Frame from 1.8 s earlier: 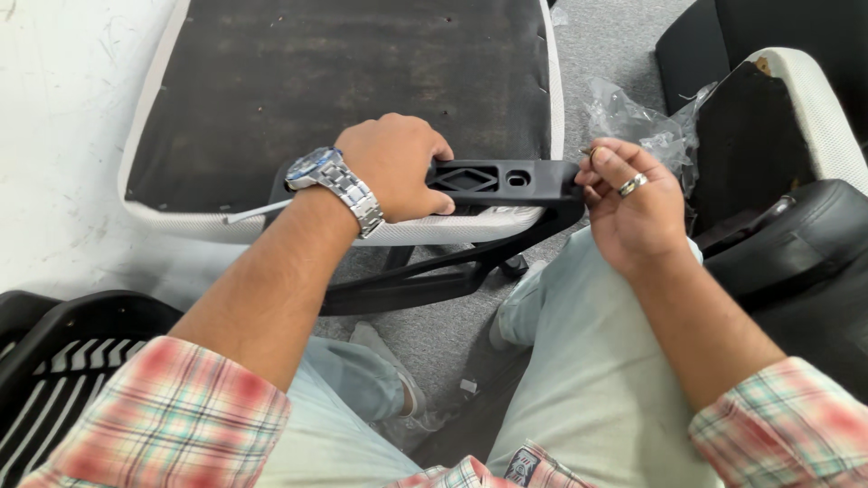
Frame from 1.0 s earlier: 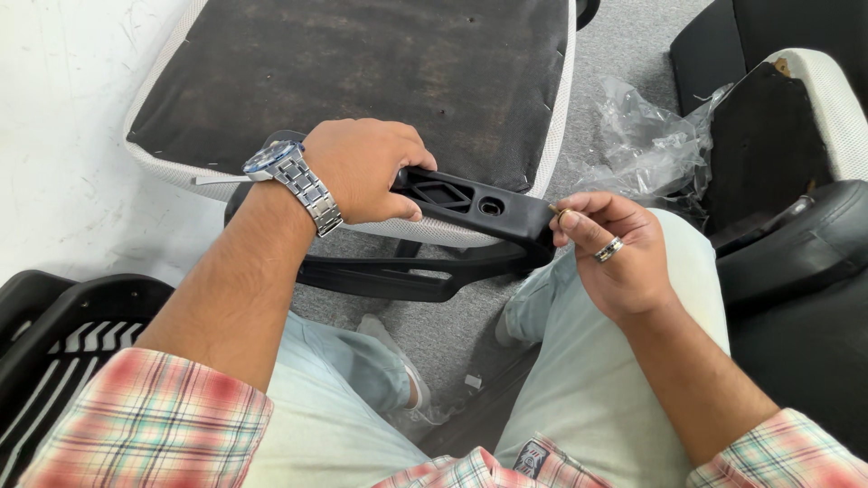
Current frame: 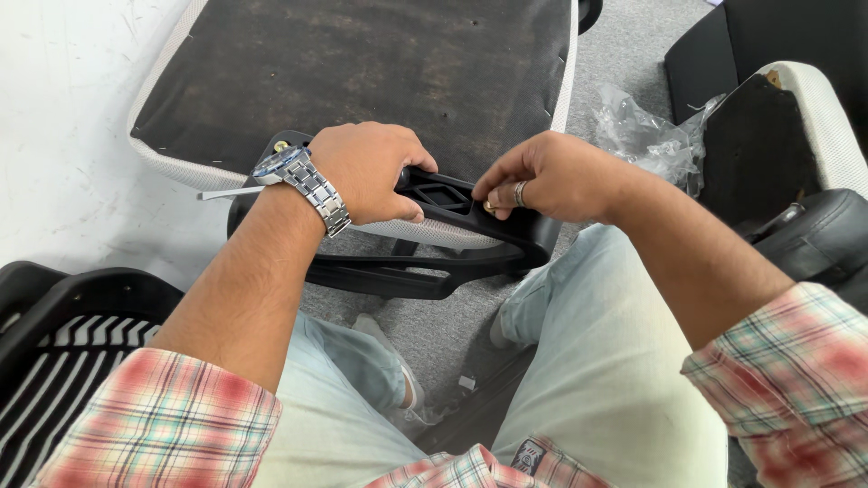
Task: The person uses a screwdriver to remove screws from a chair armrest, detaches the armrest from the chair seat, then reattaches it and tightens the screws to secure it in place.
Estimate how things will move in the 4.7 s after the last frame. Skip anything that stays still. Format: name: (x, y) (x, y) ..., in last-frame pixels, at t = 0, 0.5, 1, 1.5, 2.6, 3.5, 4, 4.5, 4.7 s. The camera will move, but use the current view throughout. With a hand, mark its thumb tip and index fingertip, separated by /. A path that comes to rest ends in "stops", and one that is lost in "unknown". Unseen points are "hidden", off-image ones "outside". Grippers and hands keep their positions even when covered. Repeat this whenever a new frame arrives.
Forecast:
black-handled screwdriver: (236, 192) (234, 195) (235, 196) (236, 196) (242, 196) (248, 208) (433, 143) (523, 108) (552, 74)
left hand: (418, 218)/(425, 172) (418, 220)/(425, 171) (417, 221)/(427, 172) (418, 222)/(427, 172) (423, 222)/(430, 174) (424, 220)/(430, 171) (512, 82)/(501, 85) (521, 23)/(539, 16) (501, 162)/(502, 118)
right hand: (497, 201)/(484, 198) (498, 221)/(485, 201) (504, 220)/(507, 207) (497, 214)/(494, 202) (503, 217)/(490, 209) (496, 214)/(497, 206) (508, 153)/(493, 134) (512, 137)/(533, 37) (539, 99)/outside

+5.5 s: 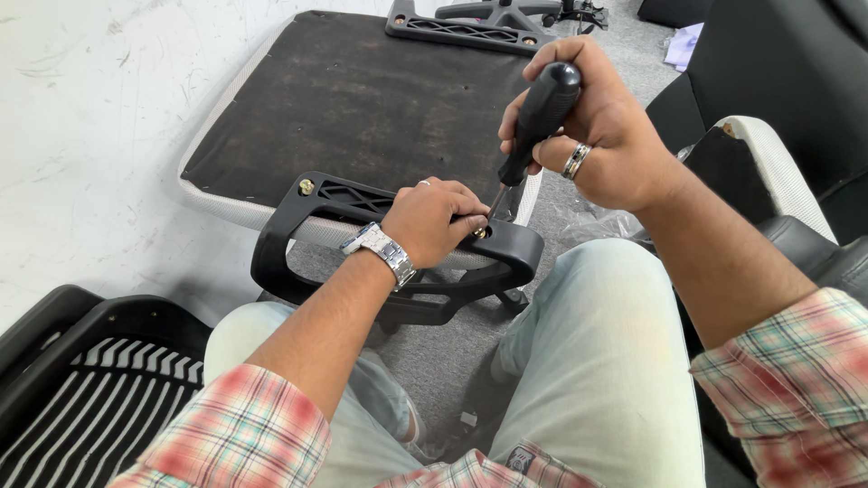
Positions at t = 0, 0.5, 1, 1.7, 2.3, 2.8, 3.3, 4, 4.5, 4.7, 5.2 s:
black-handled screwdriver: (532, 133) (527, 128) (528, 127) (517, 137) (518, 137) (517, 138) (508, 142) (504, 148) (496, 142) stops
left hand: (484, 222)/(484, 218) (484, 218)/(482, 215) (476, 233)/(473, 231) (469, 234)/(474, 232) (498, 222)/(487, 217) (494, 219)/(484, 216) (491, 222)/(485, 222) (489, 224)/(483, 229) stops
right hand: (551, 150)/(534, 72) (546, 146)/(530, 64) (539, 141)/(537, 61) (516, 152)/(522, 74) (519, 132)/(512, 55) (499, 115)/(510, 73) (480, 118)/(496, 81) (472, 129)/(518, 90) (501, 120)/(495, 74) (479, 126)/(519, 80) (487, 130)/(482, 67)

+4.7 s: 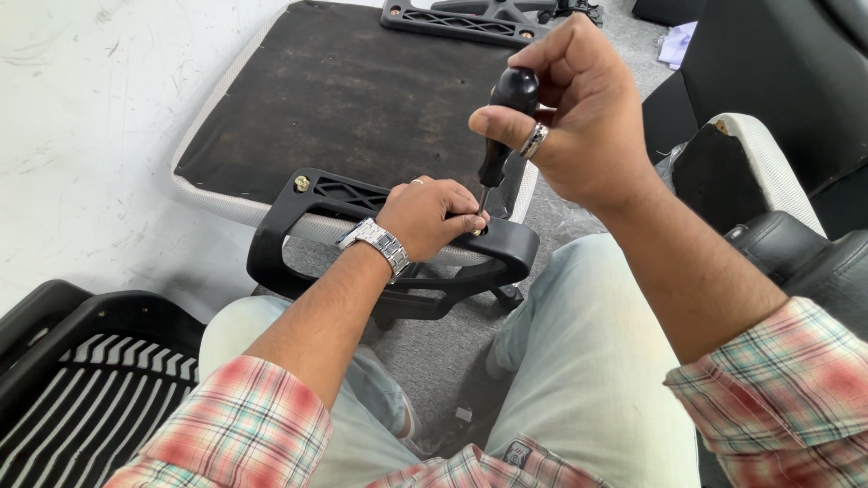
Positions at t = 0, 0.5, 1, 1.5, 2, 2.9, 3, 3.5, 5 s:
black-handled screwdriver: (502, 138) (495, 139) (496, 142) (496, 141) (429, 90) (283, 91) (282, 96) (294, 100) (288, 103)
brass screw: (477, 230) (479, 231) (480, 231) (482, 230) (477, 254) stops
left hand: (484, 222)/(479, 226) (483, 222)/(481, 226) (483, 225)/(481, 226) (485, 226)/(481, 228) (416, 193)/(408, 179) (334, 171)/(330, 168) (332, 173)/(324, 171) (338, 181)/(330, 180) (337, 182)/(337, 181)
right hand: (479, 121)/(519, 76) (488, 125)/(484, 62) (511, 124)/(490, 72) (489, 138)/(495, 70) (430, 62)/(431, 12) (288, 51)/(235, 15) (290, 60)/(242, 40) (283, 67)/(244, 34) (275, 77)/(220, 9)

